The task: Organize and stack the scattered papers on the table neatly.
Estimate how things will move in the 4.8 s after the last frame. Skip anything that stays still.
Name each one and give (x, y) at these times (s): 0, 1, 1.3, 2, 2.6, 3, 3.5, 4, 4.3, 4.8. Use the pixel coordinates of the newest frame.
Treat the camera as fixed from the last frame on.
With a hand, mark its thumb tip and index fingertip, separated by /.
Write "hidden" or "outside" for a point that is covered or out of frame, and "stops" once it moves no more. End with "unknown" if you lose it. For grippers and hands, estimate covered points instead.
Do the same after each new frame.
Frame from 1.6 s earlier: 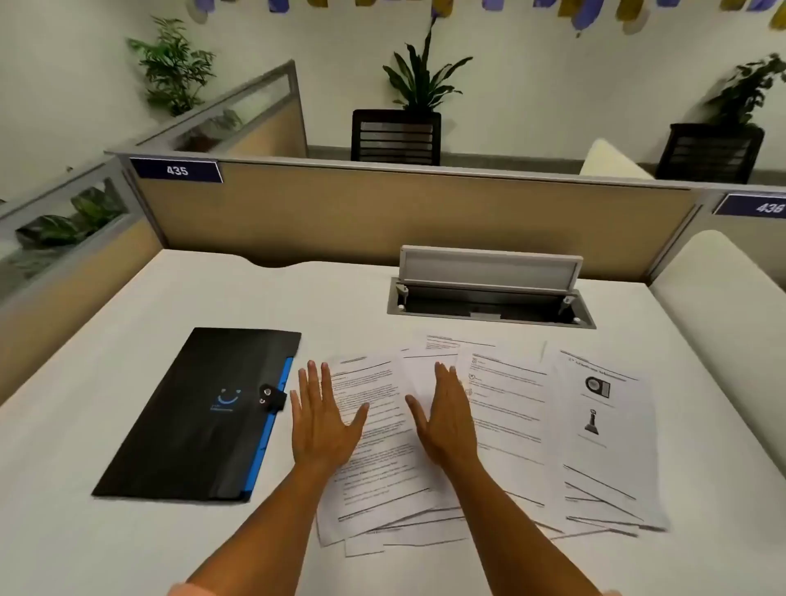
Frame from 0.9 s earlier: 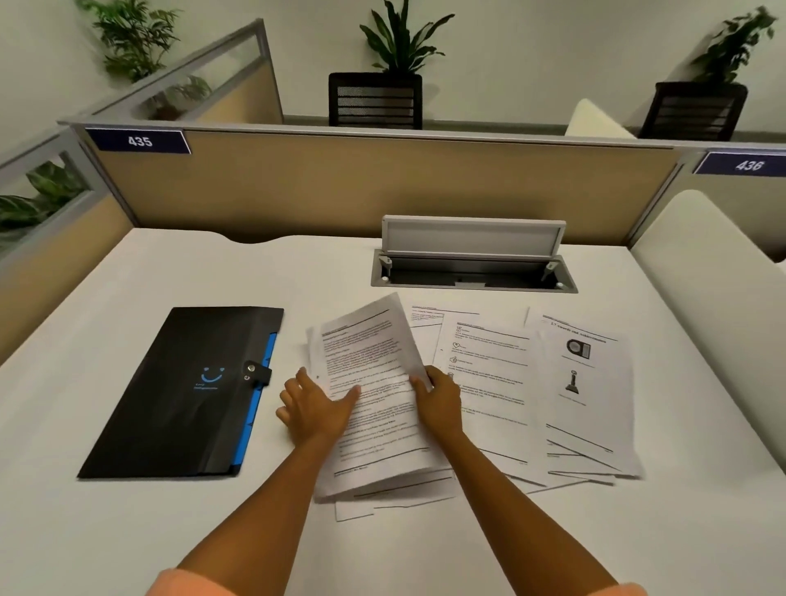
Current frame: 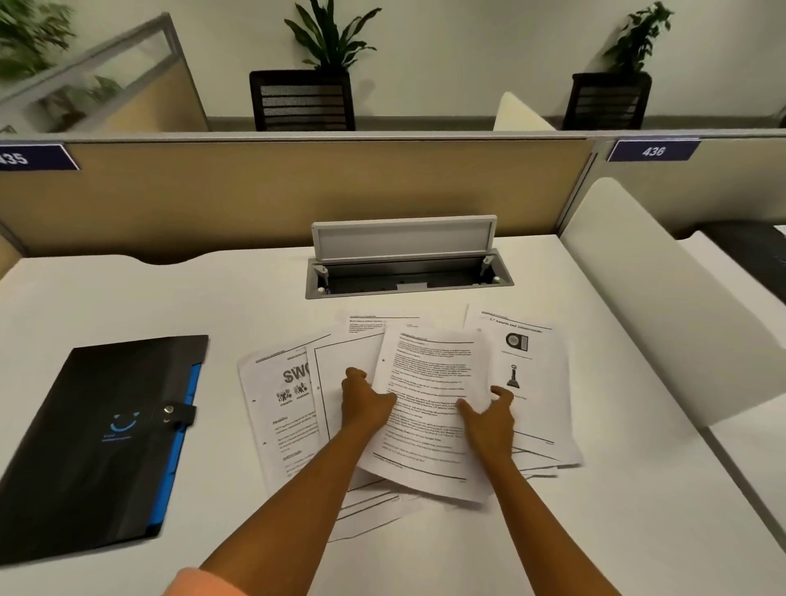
stack of printed papers: (430, 409) (334, 380) (302, 390) (265, 409) (237, 421) (231, 425) (225, 431) (259, 423) (327, 417) (327, 377)
sheet with trophy pictures: (522, 381) (505, 373) (504, 362) (510, 319) (384, 404) (379, 408) (379, 407) (387, 372) (344, 398) hidden
left hand: (397, 394)/(367, 376) (303, 353)/(300, 349) (270, 366)/(265, 364) (230, 384)/(227, 380) (201, 397)/(193, 393) (191, 404)/(185, 401) (184, 409)/(178, 406) (225, 398)/(220, 393) (252, 381)/(265, 384) (297, 373)/(277, 366)
right hand: (458, 400)/(487, 391) (534, 383)/(560, 379) (546, 375)/(546, 384) (552, 343)/(546, 350) (401, 409)/(436, 393) (392, 417)/(428, 391) (403, 407)/(419, 392) (424, 374)/(422, 383) (386, 379)/(379, 378) (358, 373)/(368, 357)

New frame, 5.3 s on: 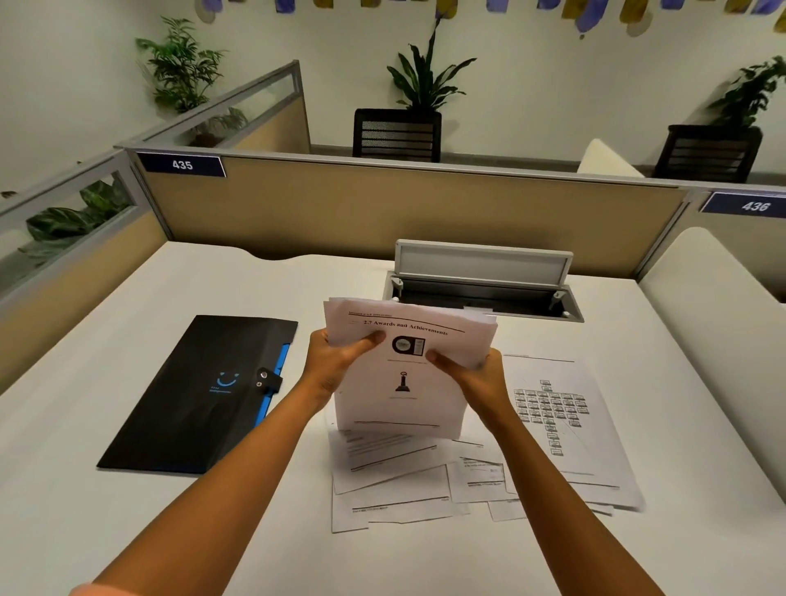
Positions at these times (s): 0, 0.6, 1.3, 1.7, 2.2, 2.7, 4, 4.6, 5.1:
stack of printed papers: (405, 369) (405, 371) (313, 321) (310, 332) (348, 337) (359, 346) (310, 356) (317, 381) (409, 375)
sheet with SWOT heading: hidden hidden (383, 422) (393, 404) (524, 404) (554, 422) (445, 392) (473, 360) (420, 372)
left hand: (378, 333)/(370, 320) (391, 370)/(370, 343) (306, 332)/(279, 334) (302, 341)/(270, 350) (341, 340)/(311, 348) (350, 348)/(325, 347) (294, 359)/(272, 358) (290, 373)/(276, 371) (350, 344)/(360, 350)
right hand: (430, 354)/(444, 333) (422, 393)/(434, 364) (387, 419)/(435, 387) (428, 385)/(437, 389) (561, 403)/(579, 412) (593, 432)/(607, 433) (456, 399)/(492, 395) (501, 377)/(507, 374) (464, 359)/(459, 356)

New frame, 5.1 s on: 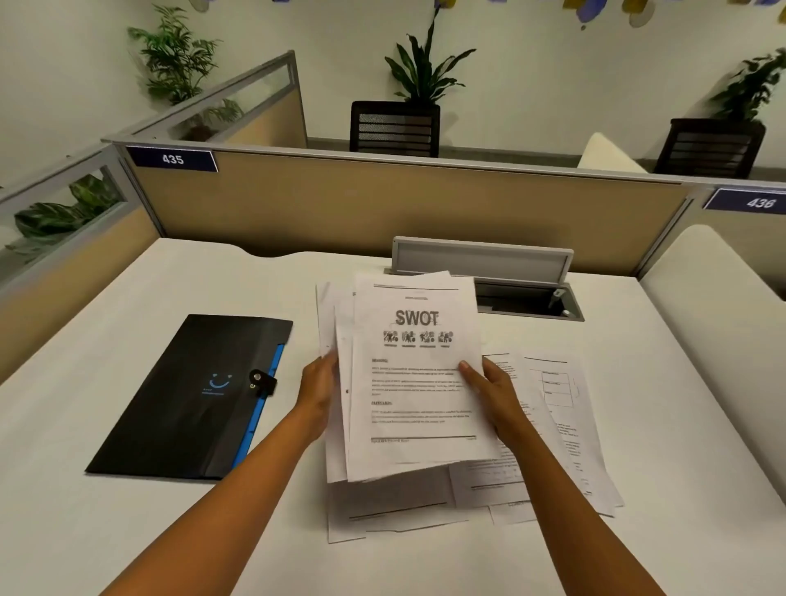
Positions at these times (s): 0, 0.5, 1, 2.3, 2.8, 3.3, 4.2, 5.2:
stack of printed papers: (405, 379) (405, 358) (404, 373) (320, 329) (327, 329) (335, 333) (278, 336) (264, 336)
sheet with gray square diagram: hidden hidden (394, 444) (380, 417) (442, 405) (490, 421) (441, 406) (404, 416)
left hand: (345, 346)/(356, 353) (382, 355)/(361, 347) (380, 348)/(369, 327) (312, 335)/(292, 334) (322, 335)/(300, 334) (328, 337)/(306, 338) (268, 336)/(250, 337) (251, 338)/(237, 334)
right hand: (462, 362)/(457, 358) (422, 364)/(433, 347) (425, 357)/(439, 332) (391, 416)/(437, 382) (477, 391)/(488, 399) (523, 420)/(543, 418) (483, 413)/(484, 410) (441, 414)/(443, 407)

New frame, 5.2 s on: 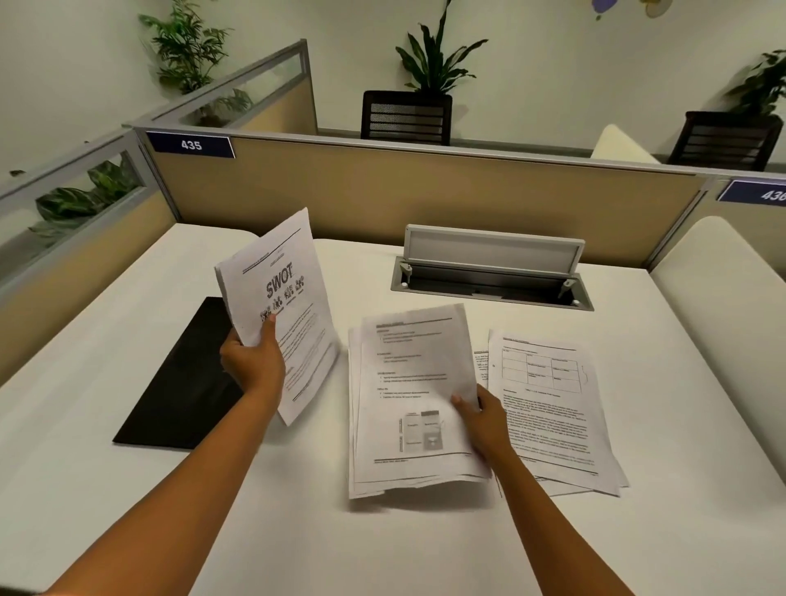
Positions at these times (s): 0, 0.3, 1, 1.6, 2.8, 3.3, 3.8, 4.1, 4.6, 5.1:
stack of printed papers: (285, 315) (321, 359) (400, 348) (398, 355) (408, 351) (403, 361) (414, 351) (388, 334) (374, 338) (375, 350)
sheet with gray square diagram: (418, 396) (422, 359) hidden hidden hidden hidden hidden hidden hidden hidden
left hand: (273, 316)/(259, 312) (315, 333)/(307, 328) (378, 339)/(366, 323) (376, 328)/(364, 313) (362, 277)/(369, 287) (386, 352)/(369, 327) (394, 351)/(378, 335) (373, 339)/(352, 337) (362, 342)/(339, 342) (361, 350)/(343, 345)
right hand: (453, 395)/(455, 389) (458, 360)/(458, 358) (421, 348)/(434, 334) (414, 350)/(430, 321) (437, 330)/(447, 314) (420, 367)/(432, 340) (446, 381)/(455, 360) (541, 398)/(601, 405) (582, 381)/(583, 387) (534, 404)/(577, 388)

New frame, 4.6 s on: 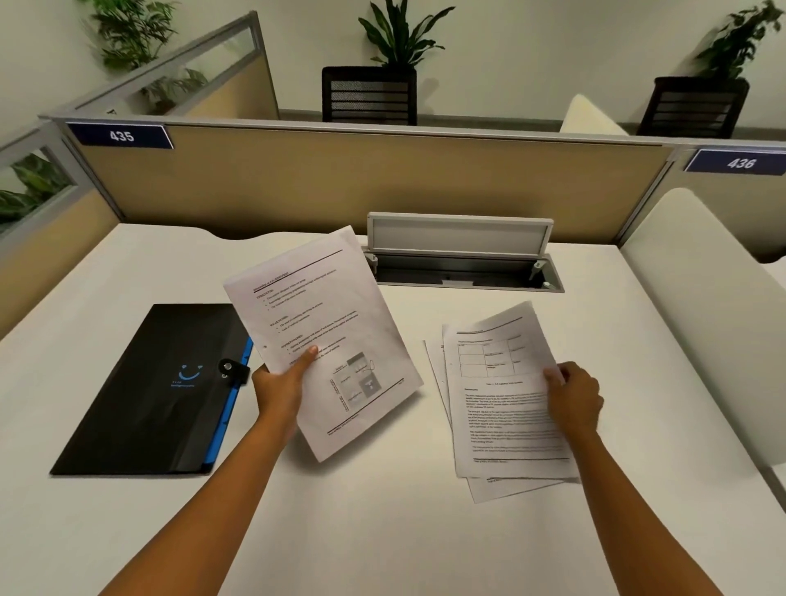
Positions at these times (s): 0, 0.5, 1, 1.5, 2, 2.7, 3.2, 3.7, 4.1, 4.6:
stack of printed papers: (329, 342) (331, 354) (334, 380) (392, 399) (375, 367) (371, 368) (373, 367) (374, 374) (375, 376) (361, 367)
sheet with table and text: (506, 396) (499, 417) (474, 381) (390, 400) hidden hidden hidden hidden hidden hidden
left hand: (315, 348)/(291, 349) (315, 356)/(296, 352) (313, 371)/(300, 365) (338, 351)/(358, 368) (348, 358)/(337, 344) (341, 329)/(331, 314) (341, 341)/(329, 326) (353, 363)/(335, 341) (354, 379)/(335, 355) (343, 371)/(326, 358)
right hand: (551, 369)/(553, 375) (504, 396)/(547, 375) (506, 360)/(502, 372) (425, 360)/(438, 350) (404, 350)/(412, 335) (399, 349)/(409, 325) (394, 363)/(406, 336) (391, 374)/(405, 345) (390, 384)/(401, 351) (389, 374)/(390, 361)

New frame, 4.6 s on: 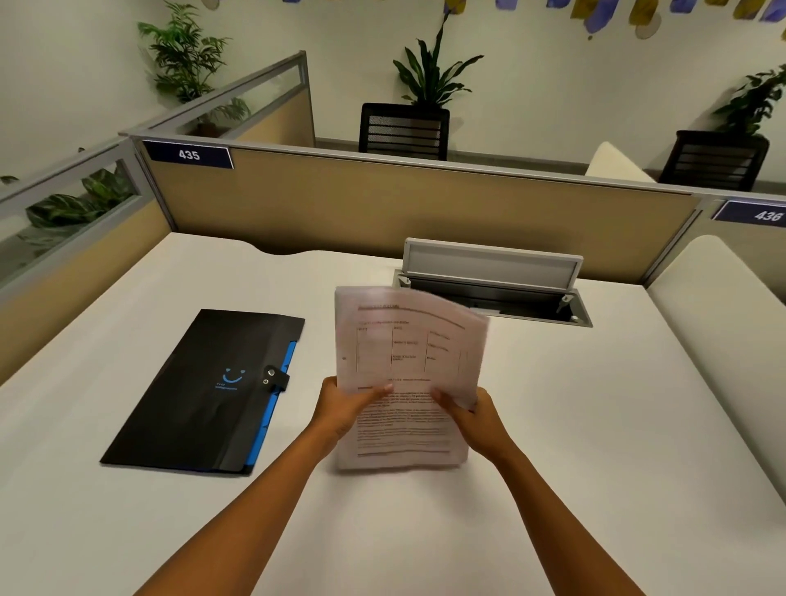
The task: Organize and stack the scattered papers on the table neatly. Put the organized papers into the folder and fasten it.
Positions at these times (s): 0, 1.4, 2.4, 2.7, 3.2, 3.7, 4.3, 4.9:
black and blue smiley folder: (211, 388) (211, 388) (274, 420) (272, 419) (277, 420) (281, 432) (298, 442) (319, 441)
stack of printed papers: (405, 381) (423, 411) (405, 417) (385, 403) (368, 413) (375, 417) (375, 426) (382, 461)
left hand: (390, 383)/(372, 371) (339, 418)/(293, 397) (308, 412)/(294, 431) (313, 415)/(300, 435) (322, 418)/(315, 440) (335, 423)/(327, 444) (357, 428)/(351, 449) (373, 435)/(367, 456)
right hand: (433, 390)/(432, 378) (445, 417)/(446, 415) (429, 420)/(428, 415) (410, 402)/(411, 397) (383, 406)/(390, 400) (385, 404)/(395, 399) (367, 412)/(378, 408) (369, 430)/(384, 418)

